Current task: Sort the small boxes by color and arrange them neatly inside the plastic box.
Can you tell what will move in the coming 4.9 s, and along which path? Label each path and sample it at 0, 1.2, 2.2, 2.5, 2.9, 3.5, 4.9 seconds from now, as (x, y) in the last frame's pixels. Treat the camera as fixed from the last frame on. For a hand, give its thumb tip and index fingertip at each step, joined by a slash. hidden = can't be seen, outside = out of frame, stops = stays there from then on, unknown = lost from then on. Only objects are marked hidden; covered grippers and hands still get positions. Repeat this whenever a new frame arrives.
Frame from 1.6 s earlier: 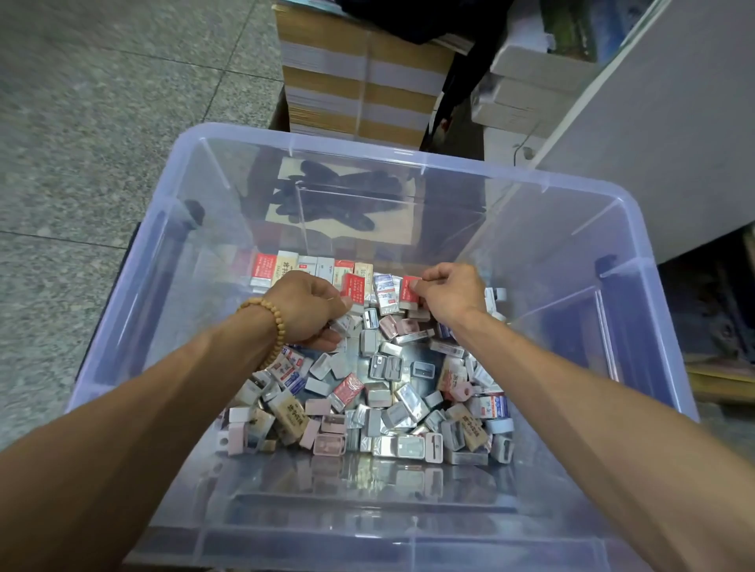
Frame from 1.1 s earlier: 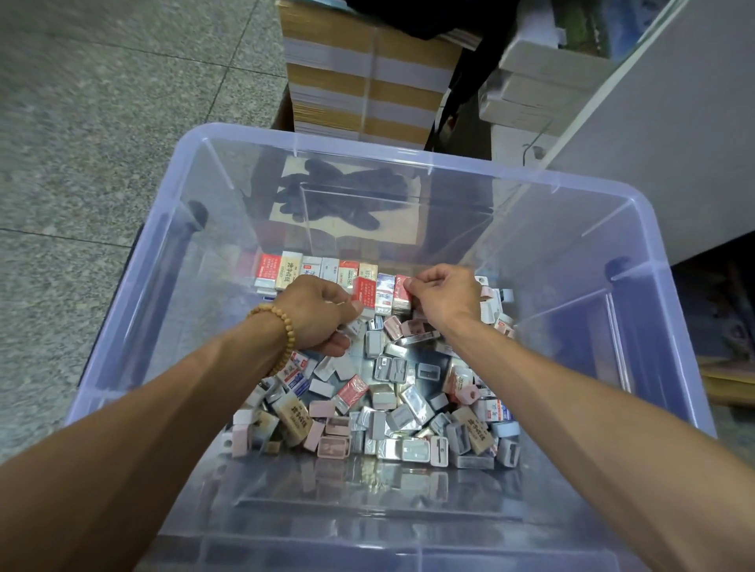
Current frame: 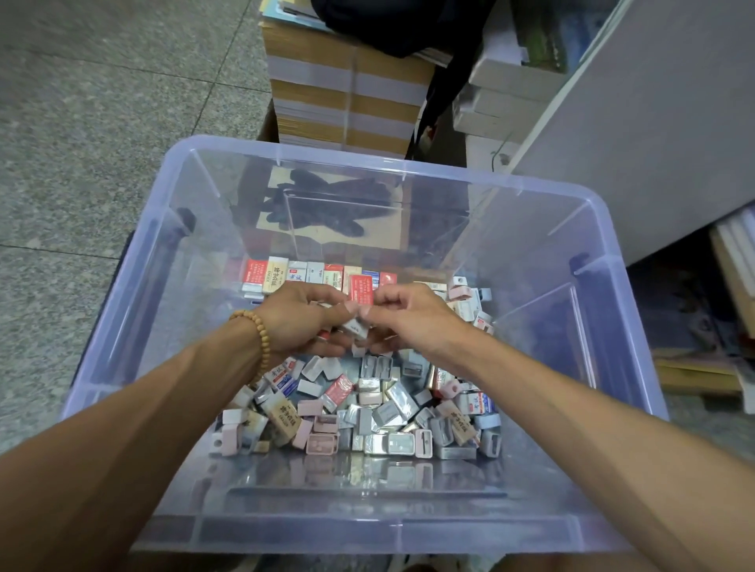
red-sleeved eraser: (361, 290) (392, 269) (385, 279) stops
white wrapped eraser: (355, 327) (368, 282) stops
cream and red eraser: hidden (327, 311) (307, 326) (322, 359) (325, 417) (348, 426) hidden
left hand: (358, 310)/(356, 313) (325, 299)/(326, 287) (310, 314)/(303, 300) (328, 347)/(327, 332) (338, 406)/(345, 392) (365, 423)/(367, 398) (363, 430)/(374, 415)
right hand: (356, 310)/(357, 314) (377, 277)/(378, 284) (378, 282)/(402, 304) (384, 322)/(403, 339) (397, 434)/(380, 380) (404, 428)/(394, 414) (414, 338)/(414, 343)

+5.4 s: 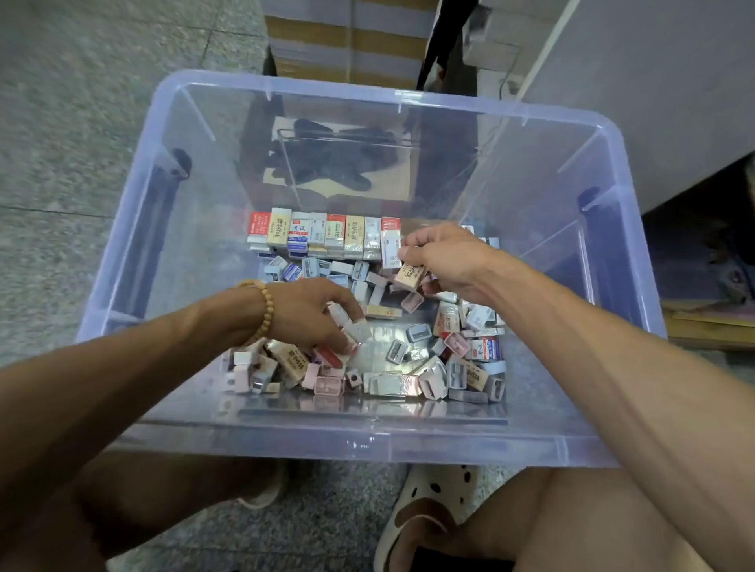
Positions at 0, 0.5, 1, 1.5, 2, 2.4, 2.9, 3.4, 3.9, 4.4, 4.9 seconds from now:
white eraser: (390, 248) (268, 219) (260, 221) (250, 217) stops
beige eraser: (409, 276) (288, 246) (278, 246) (291, 240) (306, 233) (284, 226) (279, 224) (271, 222) stops
white eraser: hidden hidden hidden hidden hidden hidden hidden (265, 261) (303, 264) (296, 225) (293, 224)
cream and red eraser: hidden (279, 313) (278, 302) (278, 299) (277, 290) (278, 290) (278, 287) (273, 290) (271, 284) (284, 280) (308, 259)
white eraser: hidden (276, 277) (274, 268) (274, 265) (273, 257) (275, 256) (275, 253) (270, 250) (265, 254) (276, 247) (279, 249)
left hand: (350, 349)/(363, 326) (286, 299)/(274, 274) (281, 289)/(271, 263) (282, 286)/(271, 260) (281, 278)/(271, 251) (281, 278)/(271, 251) (281, 273)/(274, 247) (269, 275)/(266, 251) (273, 275)/(271, 255) (290, 267)/(274, 252) (295, 262)/(279, 257)
right hand: (399, 258)/(395, 264) (286, 225)/(285, 233) (282, 228)/(281, 231) (270, 237)/(275, 244) (309, 245)/(316, 226) (286, 237)/(287, 219) (287, 243)/(282, 225) (306, 216)/(288, 211) (310, 266)/(307, 260) (307, 228)/(316, 242) (304, 243)/(303, 252)

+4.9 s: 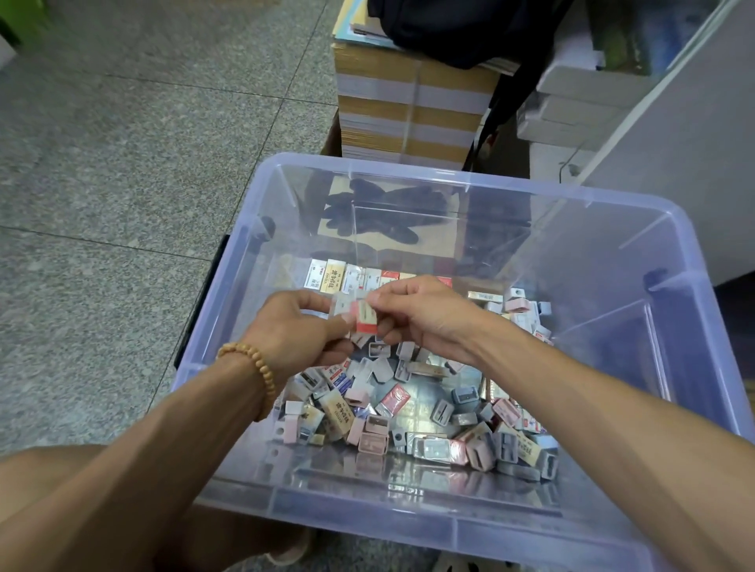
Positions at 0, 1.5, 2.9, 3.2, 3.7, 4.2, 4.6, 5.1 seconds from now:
cream and red eraser: (367, 316) (367, 282) stops
white eraser: (342, 305) (385, 280) stops
beige eraser: hidden hidden hidden hidden hidden hidden (433, 388) (442, 443)
left hand: (357, 320)/(342, 314) (350, 285)/(365, 267) (420, 400)/(441, 333) (420, 417)/(444, 363) (433, 415)/(454, 364) (425, 411)/(473, 377) (439, 392)/(437, 374) (440, 455)/(450, 437)
right hand: (365, 301)/(364, 310) (381, 300)/(386, 284) (471, 377)/(466, 333) (475, 376)/(482, 356) (488, 356)/(505, 350) (481, 342)/(495, 343) (480, 337)/(489, 341) (479, 340)/(483, 346)

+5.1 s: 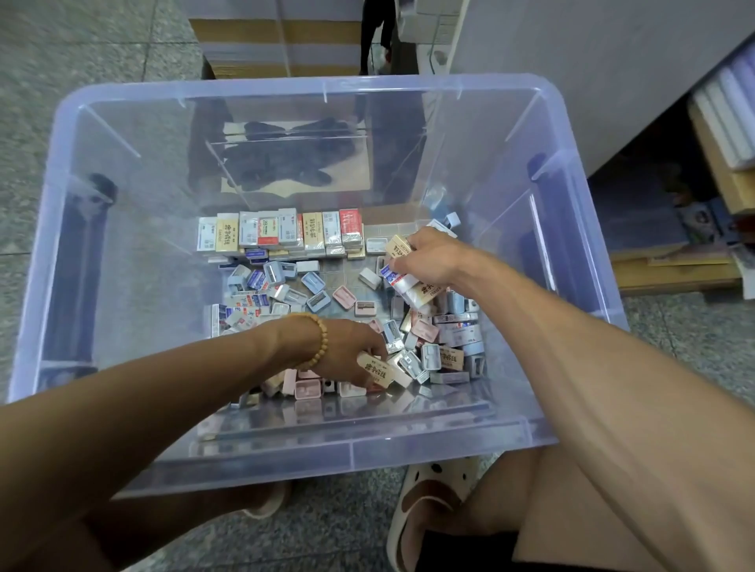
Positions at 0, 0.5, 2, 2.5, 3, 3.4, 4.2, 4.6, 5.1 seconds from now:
beige eraser: (399, 248) (402, 238) (348, 219) (329, 223) stops
blue and white eraser: (399, 281) (401, 274) (299, 224) stops
beige eraser: (376, 369) (372, 371) (247, 229) (242, 214) (255, 213) (286, 218) (293, 217) (324, 235) (332, 244)
left hand: (375, 380)/(385, 362) (371, 385)/(375, 376) (272, 251)/(258, 247) (274, 238)/(265, 238) (286, 236)/(273, 236) (314, 240)/(306, 238) (308, 233)/(303, 237) (336, 260)/(335, 253) (333, 241)/(355, 236)
right hand: (393, 264)/(398, 269) (398, 255)/(402, 260) (350, 217)/(349, 227) (308, 264)/(329, 234) (312, 210)/(314, 224) (351, 216)/(348, 223) (384, 273)/(370, 265) (335, 239)/(332, 244) (331, 241)/(326, 232)

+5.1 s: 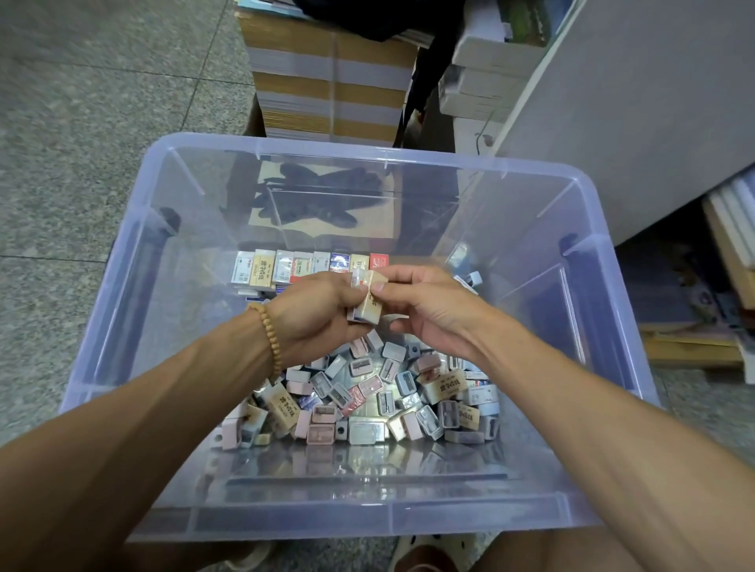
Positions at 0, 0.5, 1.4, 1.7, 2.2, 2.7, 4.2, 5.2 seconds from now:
beige eraser: (370, 296) (410, 286) (394, 282) stops
beige eraser: hidden hidden hidden hidden hidden hidden (406, 326) (370, 324)
bunch of beige and white erasers: hidden hidden hidden hidden hidden hidden (369, 368) (294, 315)
left hand: (369, 292)/(390, 289) (352, 286)/(352, 263) (336, 286)/(346, 266) (367, 408)/(371, 380) (358, 438)/(381, 395) (357, 443)/(380, 407) (356, 395)/(370, 391) (324, 339)/(316, 338)
right hand: (367, 291)/(360, 281) (400, 280)/(406, 282) (396, 282)/(402, 292) (411, 348)/(407, 343) (436, 409)/(413, 350) (437, 412)/(423, 380) (384, 317)/(383, 325) (351, 317)/(353, 332)

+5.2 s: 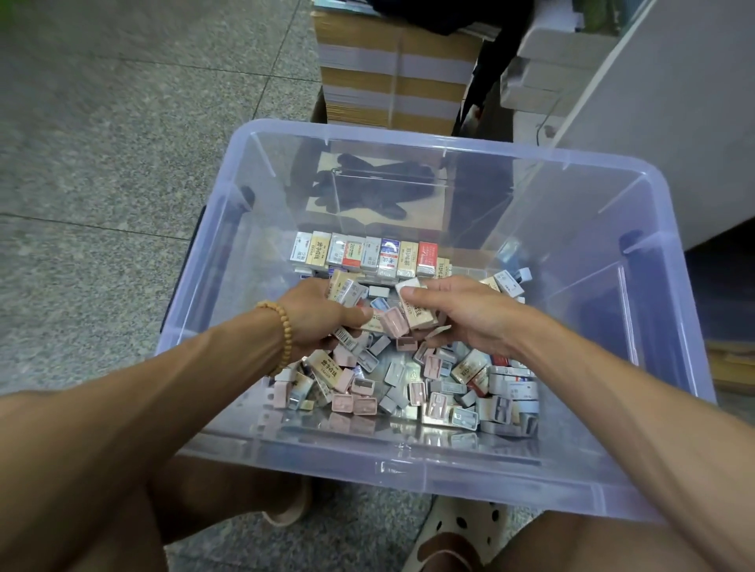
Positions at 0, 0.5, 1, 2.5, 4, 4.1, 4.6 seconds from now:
beige eraser: (415, 304) (404, 290) (331, 239) (300, 238) stops
bunch of beige and white erasers: (346, 290) (305, 294) (295, 289) (293, 276) (317, 261) (321, 258) (330, 265)
cream and red eraser: hidden (341, 324) (337, 310) (336, 291) (364, 252) (362, 251) (355, 242)
left hand: (371, 314)/(364, 313) (334, 320)/(328, 319) (325, 307)/(320, 305) (320, 296)/(320, 291) (352, 273)/(349, 273) (356, 276)/(351, 277) (349, 260)/(354, 266)
right hand: (398, 296)/(398, 312) (392, 283)/(398, 297) (322, 235)/(327, 238) (334, 252)/(332, 240) (369, 250)/(371, 250) (366, 246)/(367, 248) (361, 252)/(360, 248)

